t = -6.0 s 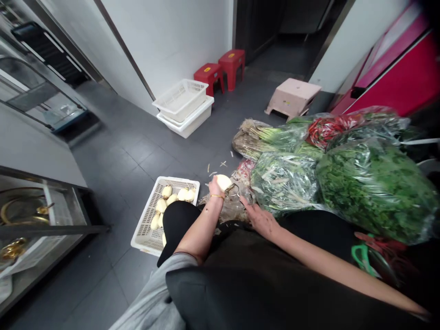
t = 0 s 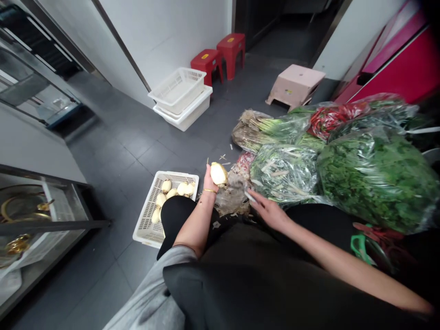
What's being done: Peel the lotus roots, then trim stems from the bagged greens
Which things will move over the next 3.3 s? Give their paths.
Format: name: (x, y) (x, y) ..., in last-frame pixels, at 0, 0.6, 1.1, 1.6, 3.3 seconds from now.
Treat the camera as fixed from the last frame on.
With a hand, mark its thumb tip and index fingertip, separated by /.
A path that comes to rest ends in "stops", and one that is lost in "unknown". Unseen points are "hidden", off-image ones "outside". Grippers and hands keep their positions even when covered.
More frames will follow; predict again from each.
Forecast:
metal vegetable peeler: (246, 192) (234, 191) (231, 182) (243, 205) (249, 194)
right hand: (248, 199)/(241, 187) (242, 203)/(237, 189) (239, 194)/(233, 181) (248, 206)/(241, 194) (258, 211)/(251, 196)

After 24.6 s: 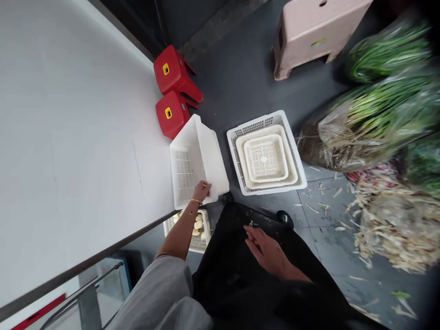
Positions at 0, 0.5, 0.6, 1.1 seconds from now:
large white slotted plastic basket: (195, 163) (186, 158) (181, 156) (172, 148)
left hand: (210, 187)/(209, 187) (196, 206)/(197, 203) (190, 203)/(192, 200) (173, 170)/(167, 168)
right hand: (249, 241)/(241, 229) (204, 200)/(202, 203) (198, 198)/(193, 193) (170, 160)/(180, 169)

